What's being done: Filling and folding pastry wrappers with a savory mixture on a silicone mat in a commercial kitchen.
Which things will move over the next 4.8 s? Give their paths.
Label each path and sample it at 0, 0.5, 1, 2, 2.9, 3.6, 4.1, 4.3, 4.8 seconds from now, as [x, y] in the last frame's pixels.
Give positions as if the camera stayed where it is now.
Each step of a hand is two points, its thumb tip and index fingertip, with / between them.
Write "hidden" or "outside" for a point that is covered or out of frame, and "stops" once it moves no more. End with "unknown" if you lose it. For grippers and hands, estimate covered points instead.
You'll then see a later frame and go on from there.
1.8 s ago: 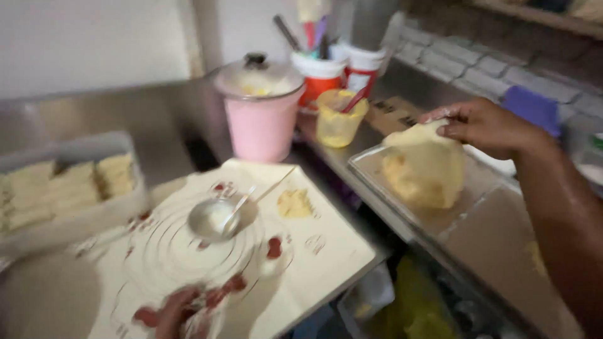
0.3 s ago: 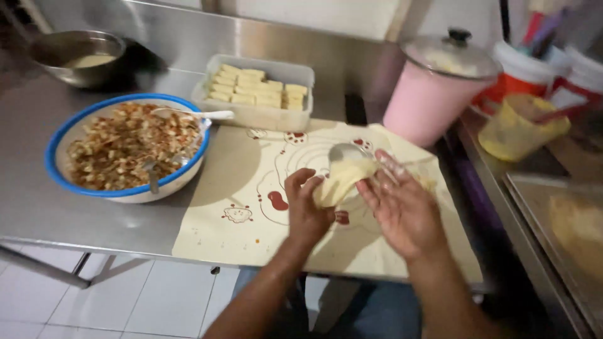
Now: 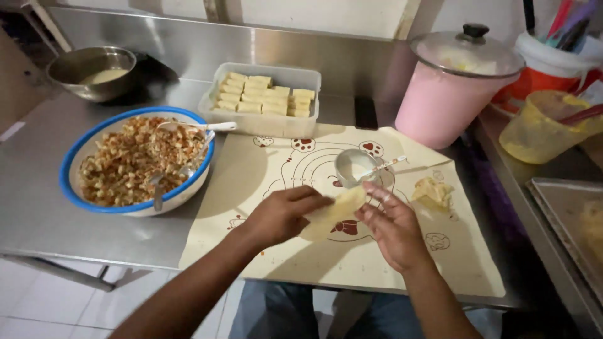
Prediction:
thin round yellow pastry wrapper: [334, 213] [286, 236] [311, 250] [321, 241] [311, 240] [312, 247] [312, 245] [312, 246] [316, 249]
left hand: [307, 219]/[328, 201] [293, 209]/[303, 212] [289, 238]/[294, 245] [291, 219]/[297, 229] [289, 271]/[297, 262] [296, 214]/[295, 213] [300, 210]/[305, 195] [287, 205]/[292, 193] [317, 243]/[318, 216]
right hand: [367, 216]/[366, 189] [315, 229]/[309, 218] [346, 244]/[341, 253] [359, 234]/[351, 235] [346, 276]/[339, 268] [341, 218]/[339, 215] [347, 217]/[341, 212] [353, 216]/[347, 207] [319, 248]/[327, 218]

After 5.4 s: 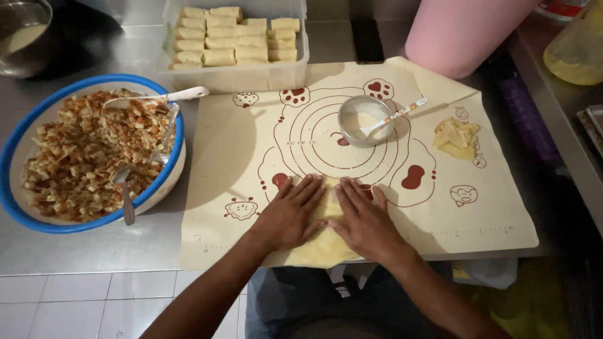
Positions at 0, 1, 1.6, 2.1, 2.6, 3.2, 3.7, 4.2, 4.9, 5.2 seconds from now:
thin round yellow pastry wrapper: [326, 227] [322, 215] [321, 220] [320, 217] [319, 218] [321, 220] [320, 222] [318, 212] stops
metal spoon: [125, 192] [125, 192] [125, 192] [125, 192] [125, 192] [125, 192] [125, 192] [125, 192] [123, 177] hidden
left hand: [326, 223]/[325, 187] [341, 255]/[338, 241] [328, 263]/[327, 258] [325, 257]/[323, 253] [329, 253]/[325, 253] [333, 266]/[327, 260] [322, 277]/[321, 261] [296, 258]/[297, 248] [122, 185]/[122, 179] [49, 155]/[49, 149]
right hand: [329, 223]/[336, 189] [363, 261]/[363, 255] [341, 275]/[343, 247] [348, 252]/[346, 246] [353, 247]/[355, 246] [353, 258]/[347, 253] [357, 265]/[356, 260] [350, 265]/[351, 258] [163, 133]/[173, 129] [181, 132]/[188, 133]

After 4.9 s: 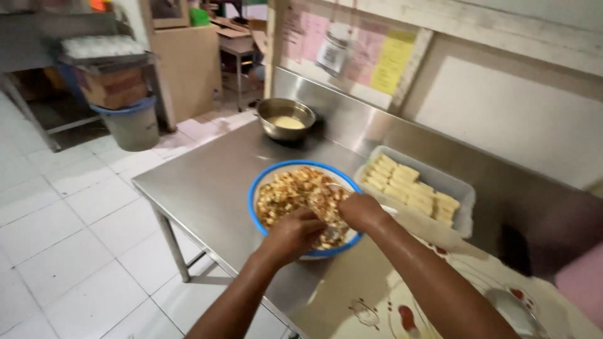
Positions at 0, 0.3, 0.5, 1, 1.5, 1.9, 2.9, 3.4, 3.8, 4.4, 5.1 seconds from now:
metal spoon: [325, 229] hidden hidden hidden hidden hidden [314, 201] outside outside outside outside
metal spoon: [348, 224] [346, 224] [353, 212] [352, 202] [345, 223] [339, 242] outside outside outside outside outside
left hand: [321, 233]/[325, 230] [313, 195]/[315, 192] [310, 198]/[313, 193] [309, 197]/[311, 191] [307, 196]/[310, 190] [307, 194]/[310, 190] [296, 201]/[297, 204] outside outside outside outside
right hand: [342, 215]/[346, 216] [358, 223]/[359, 226] [368, 216]/[363, 214] [367, 212]/[364, 212] [354, 230]/[356, 235] [343, 237]/[340, 241] outside outside outside outside outside

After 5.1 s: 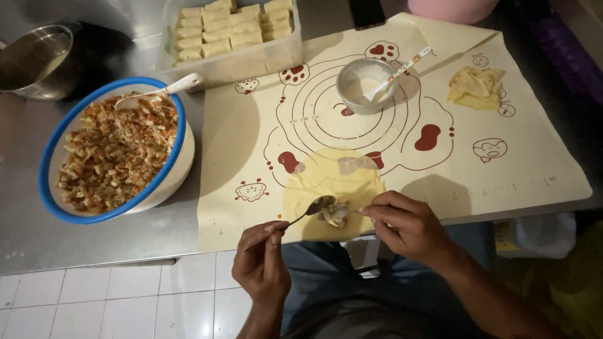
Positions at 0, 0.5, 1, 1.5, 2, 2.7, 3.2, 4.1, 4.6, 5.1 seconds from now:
metal spoon: [300, 218] [301, 223] [321, 238] [349, 247] [335, 244] [293, 209] [312, 211] [294, 233] [295, 223] [296, 226]
metal spoon: [358, 212] [357, 203] [359, 200] [368, 211] [396, 194] [380, 224] [363, 216] [373, 199] [379, 205] [372, 217]
left hand: [274, 235]/[275, 231] [275, 242]/[275, 241] [306, 288]/[310, 276] [360, 288]/[356, 294] [348, 279]/[342, 285] [279, 233]/[279, 229] [292, 227]/[297, 224] [269, 247]/[274, 246] [271, 239]/[276, 235] [272, 237]/[278, 232]
right hand: [373, 216]/[362, 210] [371, 209]/[361, 201] [374, 205]/[363, 194] [386, 223]/[372, 215] [423, 209]/[407, 193] [400, 231]/[392, 224] [378, 225]/[370, 217] [390, 210]/[383, 200] [396, 214]/[389, 205] [389, 225]/[386, 220]

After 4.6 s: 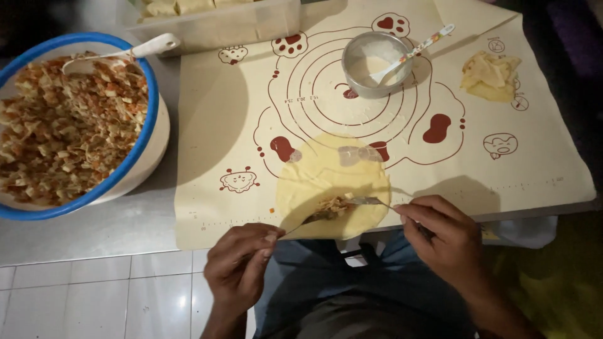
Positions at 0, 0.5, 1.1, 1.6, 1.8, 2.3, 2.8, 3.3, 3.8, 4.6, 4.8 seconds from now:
metal spoon: [296, 228] [295, 230] [304, 218] [299, 210] [297, 209] [277, 234] [295, 223] [286, 215] [286, 215] [285, 200] [294, 201]
metal spoon: [386, 205] [378, 218] [381, 218] [376, 219] [380, 210] [385, 206] [370, 220] [378, 209] [357, 210] [365, 213] [364, 203]
left hand: [268, 246]/[274, 241] [268, 243]/[274, 237] [288, 237]/[295, 230] [278, 232]/[285, 229] [274, 234]/[280, 227] [256, 256]/[260, 251] [273, 248]/[277, 242] [263, 247]/[267, 243] [260, 233]/[265, 232] [264, 197]/[271, 196] [273, 196]/[279, 197]
right hand: [404, 215]/[397, 206] [396, 227]/[394, 222] [394, 232]/[391, 216] [395, 233]/[390, 220] [399, 223]/[392, 210] [407, 220]/[402, 210] [386, 241]/[381, 227] [394, 229]/[389, 218] [375, 224]/[369, 212] [390, 221]/[373, 210] [384, 212]/[369, 200]

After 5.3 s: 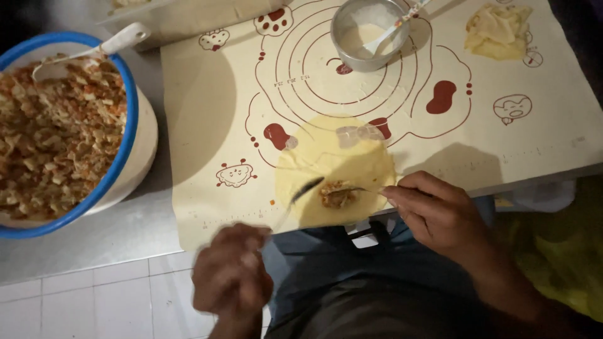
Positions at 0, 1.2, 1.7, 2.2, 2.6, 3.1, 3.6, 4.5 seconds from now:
thin round yellow pastry wrapper: [335, 170] [335, 170] [335, 170] [335, 170] [335, 170] [335, 170] [335, 170] [328, 184]
metal spoon: [285, 211] [309, 236] [282, 211] [271, 213] [93, 200] [62, 175] stops
metal spoon: [370, 190] [390, 187] [367, 195] [370, 196] [271, 105] hidden hidden hidden
left hand: [252, 253]/[249, 272] [291, 305]/[308, 283] [266, 233]/[271, 227] [254, 243]/[257, 240] [96, 220]/[95, 231] [59, 215]/[88, 180] [302, 131]/[331, 110] [374, 172]/[377, 174]
right hand: [394, 201]/[385, 189] [415, 197]/[409, 187] [393, 206]/[383, 195] [394, 206]/[386, 196] [316, 125]/[302, 109] [132, 146]/[147, 152] [416, 165]/[408, 133] [371, 205]/[382, 199]

